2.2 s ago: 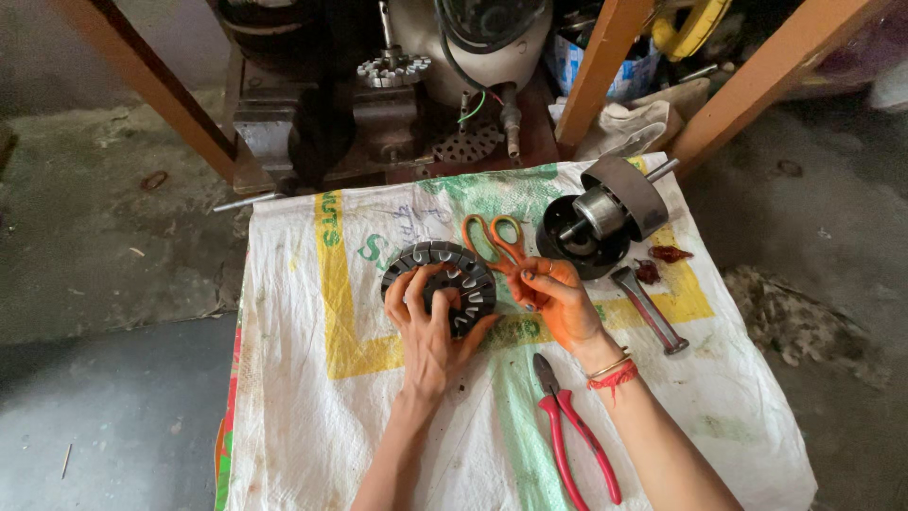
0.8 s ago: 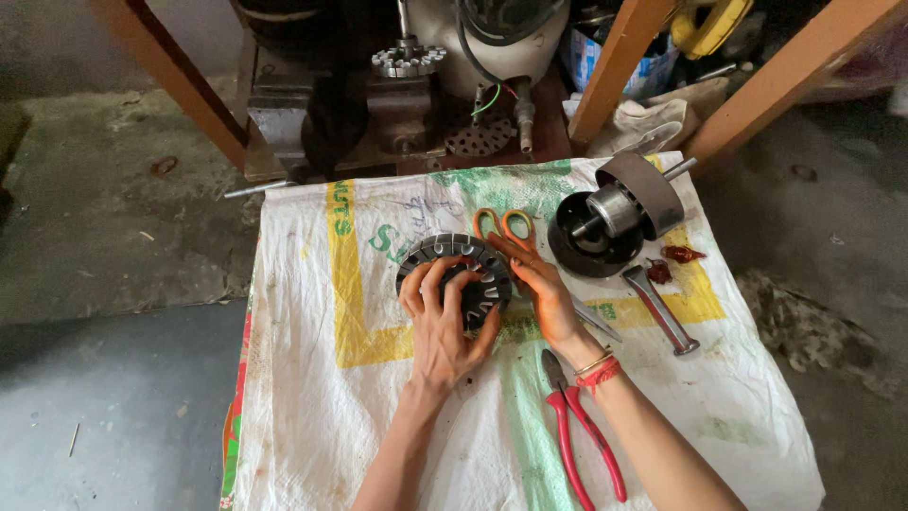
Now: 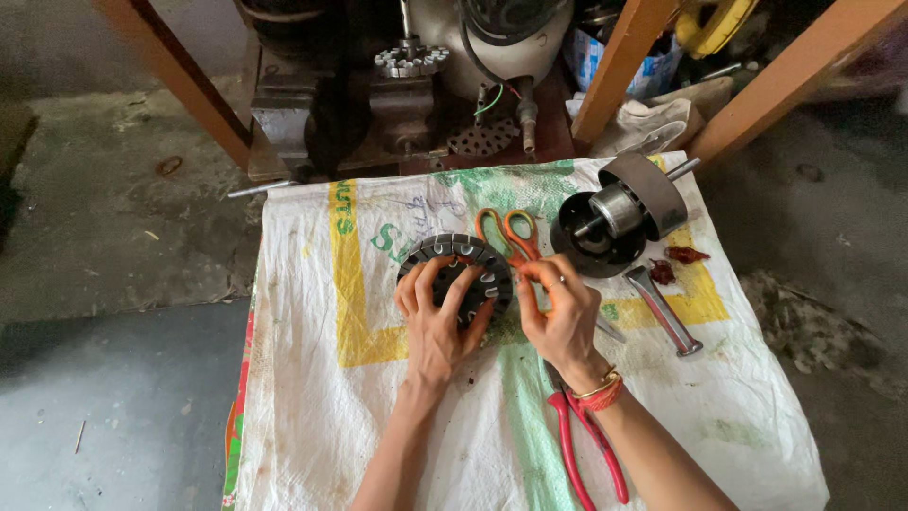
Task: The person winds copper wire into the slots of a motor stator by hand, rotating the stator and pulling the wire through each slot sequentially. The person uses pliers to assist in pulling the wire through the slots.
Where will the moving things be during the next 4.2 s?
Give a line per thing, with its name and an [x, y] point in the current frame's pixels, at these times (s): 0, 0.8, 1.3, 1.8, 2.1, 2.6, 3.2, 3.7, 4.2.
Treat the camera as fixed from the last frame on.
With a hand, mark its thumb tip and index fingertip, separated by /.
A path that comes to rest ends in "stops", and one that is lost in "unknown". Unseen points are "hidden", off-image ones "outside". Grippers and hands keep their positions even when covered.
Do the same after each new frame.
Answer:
thin copper wire: hidden [509, 264] [506, 275] [479, 291] [479, 293] [485, 288] [490, 301] [496, 298] [500, 265]
left hand: [487, 304]/[476, 269] [485, 300]/[472, 268] [486, 301]/[471, 269] [480, 295]/[432, 263] [483, 301]/[416, 246] [469, 289]/[411, 245] [452, 275]/[389, 269] [451, 288]/[441, 265] [444, 300]/[456, 275]
right hand: [524, 277]/[525, 269] [520, 274]/[522, 262] [513, 278]/[516, 270] [484, 296]/[485, 290] [487, 300]/[486, 290] [499, 299]/[494, 284] [499, 310]/[494, 298] [506, 306]/[503, 296] [513, 271]/[510, 261]

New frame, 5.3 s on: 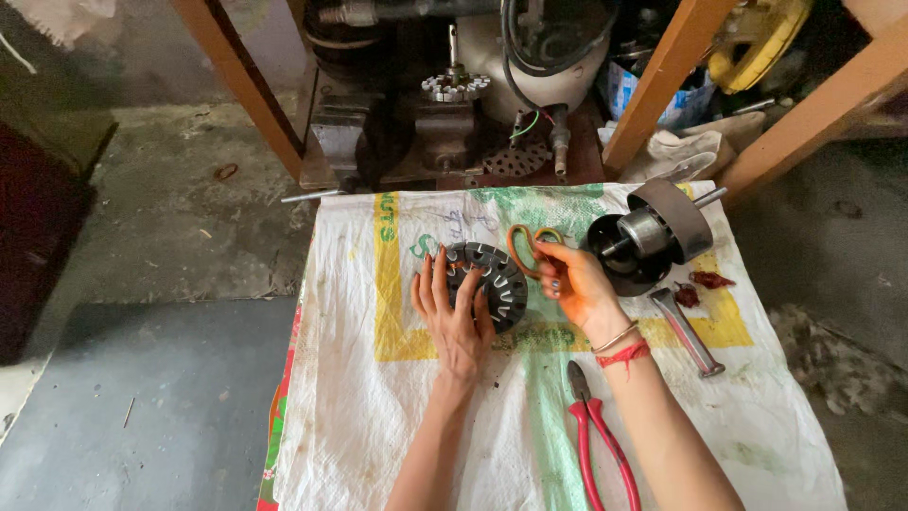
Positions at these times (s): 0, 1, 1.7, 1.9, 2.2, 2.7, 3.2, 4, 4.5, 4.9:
thin copper wire: [526, 247] [478, 363] [476, 365] [481, 366] [490, 358] [466, 373] [495, 325] [464, 350] [452, 355] [448, 349]
left hand: [477, 289]/[476, 267] [490, 300]/[485, 276] [470, 295]/[469, 292] [475, 300]/[471, 298] [480, 303]/[475, 304] [486, 307]/[474, 307] [498, 323]/[468, 283] [497, 296]/[462, 242] [484, 276]/[467, 243] [481, 270]/[460, 241]
right hand: [542, 245]/[541, 255] [515, 246]/[504, 250] [510, 251]/[501, 246] [512, 250]/[502, 253] [541, 264]/[535, 256] [508, 317]/[502, 304] [514, 321]/[511, 316] [508, 314]/[516, 309] [511, 303]/[512, 298] [507, 310]/[508, 305]

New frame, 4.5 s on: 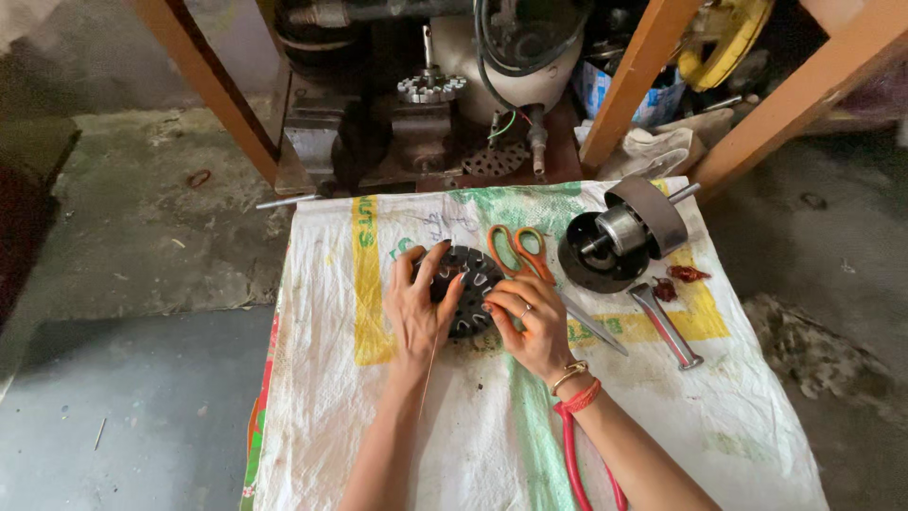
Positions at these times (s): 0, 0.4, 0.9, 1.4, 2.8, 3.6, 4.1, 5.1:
left hand: [462, 277]/[443, 244] [458, 271]/[437, 243] [474, 277]/[438, 239] [460, 278]/[466, 254] [474, 301]/[444, 251] [466, 278]/[450, 249] [444, 289]/[443, 251] [451, 302]/[449, 249]
right hand: [490, 304]/[491, 298] [486, 310]/[486, 306] [497, 258]/[495, 250] [493, 277]/[494, 273] [520, 320]/[490, 327] [563, 245]/[498, 239] [541, 241]/[484, 222] [516, 239]/[480, 227]

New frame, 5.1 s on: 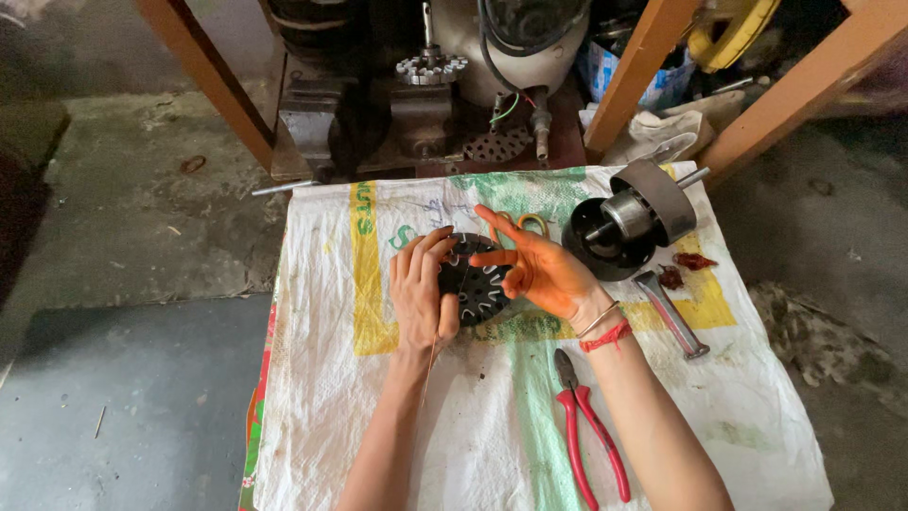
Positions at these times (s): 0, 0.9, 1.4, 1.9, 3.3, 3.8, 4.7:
thin copper wire: [433, 349] [421, 356] [421, 357] [476, 406] [469, 383] stops
left hand: [452, 293]/[449, 238] [439, 296]/[447, 254] [424, 294]/[431, 278] [505, 357]/[518, 348] [496, 284]/[493, 280] [493, 285]/[487, 278] [503, 294]/[497, 296]
right hand: [520, 227]/[481, 215] [525, 250]/[503, 227] [525, 256]/[510, 255] [533, 254]/[518, 253] [543, 255]/[512, 243] [538, 258]/[529, 246] [512, 258]/[499, 245]

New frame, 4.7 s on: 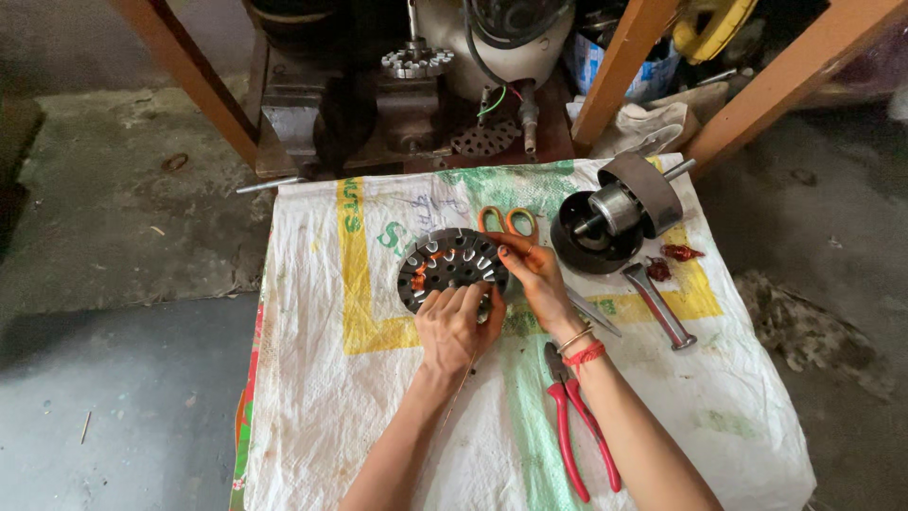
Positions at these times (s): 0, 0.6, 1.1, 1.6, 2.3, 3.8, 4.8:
thin copper wire: [464, 380] [466, 382] [464, 384] [465, 380] [477, 386] [418, 365] [421, 365]
left hand: [492, 289]/[486, 290] [495, 294]/[489, 297] [493, 294]/[483, 309] [490, 289]/[482, 309] [512, 334]/[498, 329] [444, 258]/[407, 240] [456, 262]/[421, 230]
right hand: [502, 253]/[488, 239] [514, 249]/[501, 241] [508, 249]/[494, 236] [508, 255]/[498, 247] [483, 282]/[495, 248] [487, 274]/[488, 262] [494, 269]/[502, 249]

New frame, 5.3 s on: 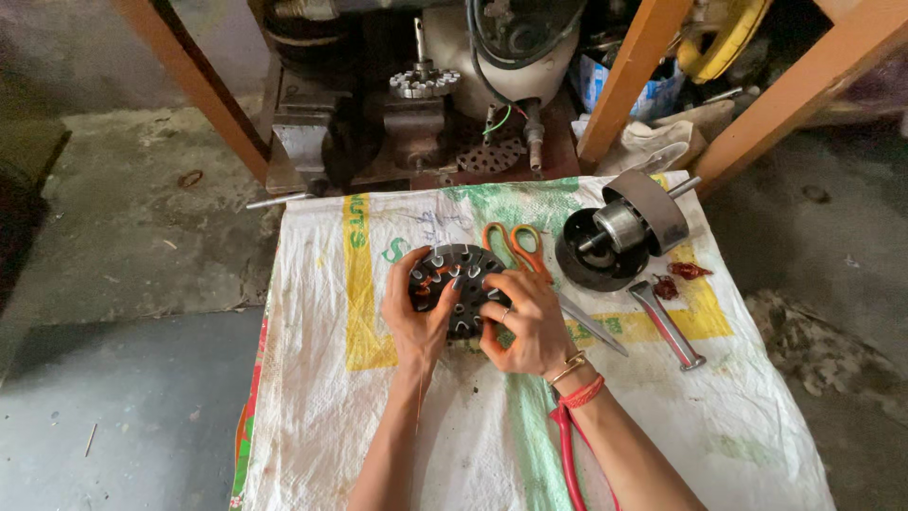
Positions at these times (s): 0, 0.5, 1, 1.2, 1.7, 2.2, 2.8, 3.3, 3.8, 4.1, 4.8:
thin copper wire: [421, 386] [421, 359] [411, 356] [440, 297] [410, 294] [474, 289] [480, 303] [510, 283] [508, 272] [505, 266] [496, 268]
left hand: [454, 279]/[425, 250] [471, 297]/[421, 253] [445, 299]/[408, 258] [406, 297]/[388, 255] [274, 289]/[294, 255] [449, 292]/[447, 276] [474, 294]/[484, 258] [449, 281]/[460, 245] [474, 279]/[459, 247] [467, 277]/[457, 248] [459, 272]/[446, 250]
right hand: [490, 323]/[487, 311] [500, 300]/[507, 300] [488, 308]/[497, 312] [492, 301]/[498, 308] [491, 301]/[499, 308] [504, 297]/[512, 301] [487, 317]/[491, 312] [521, 285]/[512, 272] [533, 275]/[518, 265] [529, 271]/[515, 254] [518, 278]/[504, 262]

